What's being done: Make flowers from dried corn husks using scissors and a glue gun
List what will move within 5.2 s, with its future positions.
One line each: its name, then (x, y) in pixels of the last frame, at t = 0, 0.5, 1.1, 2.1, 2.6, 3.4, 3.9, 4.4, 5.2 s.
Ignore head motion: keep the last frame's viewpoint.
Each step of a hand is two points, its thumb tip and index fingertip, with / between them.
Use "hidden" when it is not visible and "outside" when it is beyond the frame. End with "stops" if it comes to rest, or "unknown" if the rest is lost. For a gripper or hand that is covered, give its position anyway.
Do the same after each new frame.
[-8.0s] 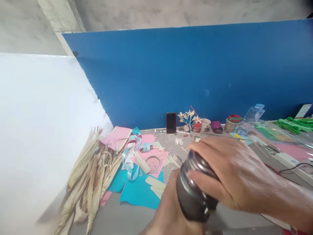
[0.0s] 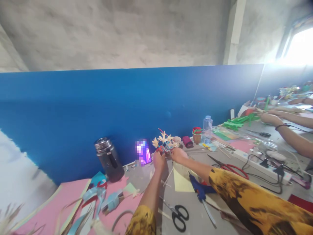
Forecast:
left hand: (164, 155)/(165, 154) (167, 153)/(167, 152) (167, 155)/(165, 152) outside outside outside outside stops
right hand: (170, 155)/(173, 155) (173, 160)/(176, 159) (183, 175)/(187, 176) (159, 166)/(150, 158) (154, 166)/(144, 157) (161, 165)/(150, 160) stops

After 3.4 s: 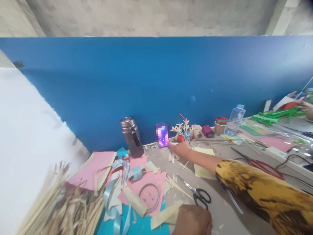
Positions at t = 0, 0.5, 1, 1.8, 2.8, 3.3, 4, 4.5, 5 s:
small frayed corn husk piece: hidden hidden hidden hidden outside outside (214, 232) outside outside
left hand: (208, 221)/(206, 225) (208, 219)/(205, 224) (209, 219)/(204, 223) (208, 219)/(204, 222) (210, 219)/(209, 218) (219, 225)/(212, 224) outside/(215, 217) (218, 227)/(212, 214) (212, 213)/(211, 208)

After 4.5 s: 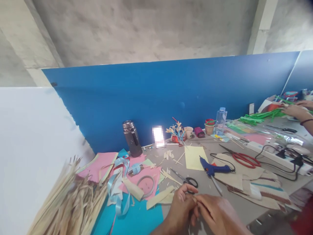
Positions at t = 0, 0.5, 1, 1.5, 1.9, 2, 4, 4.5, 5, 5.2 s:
small frayed corn husk piece: (196, 212) (195, 205) (199, 203) (196, 204) (196, 206) (198, 210) hidden hidden hidden hidden
left hand: (198, 199)/(196, 193) (193, 186)/(194, 185) (194, 186)/(191, 185) (194, 187)/(188, 191) (194, 191)/(193, 193) (192, 194)/(191, 197) unknown
right hand: (200, 204)/(199, 216) (207, 191)/(206, 200) (198, 188)/(196, 190) (195, 191)/(194, 197) (214, 180)/(216, 187) (211, 188)/(218, 203) unknown

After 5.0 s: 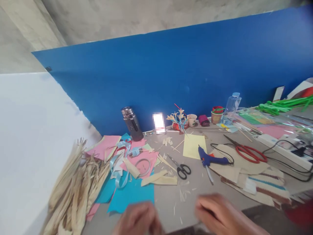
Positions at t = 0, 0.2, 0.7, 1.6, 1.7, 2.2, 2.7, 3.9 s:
long corn husk strip: (167, 163) (167, 163) (169, 164) (167, 156) (167, 157) (175, 154) (172, 155) (170, 160)
left hand: (156, 204)/(159, 213) (159, 164)/(162, 168) (159, 158)/(161, 160) (154, 148)/(156, 150) (158, 149)/(161, 153) (148, 147)/(148, 149) (173, 158)/(172, 160) (168, 163)/(170, 167)
right hand: (199, 206)/(199, 216) (183, 172)/(181, 173) (184, 167)/(185, 166) (177, 166)/(180, 168) (176, 167)/(179, 169) (179, 161)/(181, 164) (174, 163)/(176, 167) (171, 161)/(173, 163)

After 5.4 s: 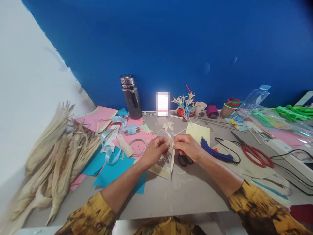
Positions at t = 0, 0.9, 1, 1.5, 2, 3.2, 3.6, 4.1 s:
long corn husk strip: (173, 155) (178, 147) (179, 146) (174, 134) stops
thin corn husk strand: (167, 134) (164, 153) (160, 152) (166, 146) (170, 149) (171, 154) (169, 149) (171, 158)
left hand: (172, 144)/(168, 149) (162, 142)/(161, 146) (156, 138)/(157, 141) (169, 140)/(168, 143) (169, 141)/(171, 145) (170, 144)/(170, 148) (173, 148)/(162, 150) (168, 143)/(170, 145)
right hand: (175, 147)/(177, 149) (181, 140)/(181, 143) (182, 140)/(182, 142) (168, 146)/(168, 151) (168, 149)/(170, 154) (166, 152)/(166, 160) (166, 161)/(174, 158) (167, 153)/(166, 160)

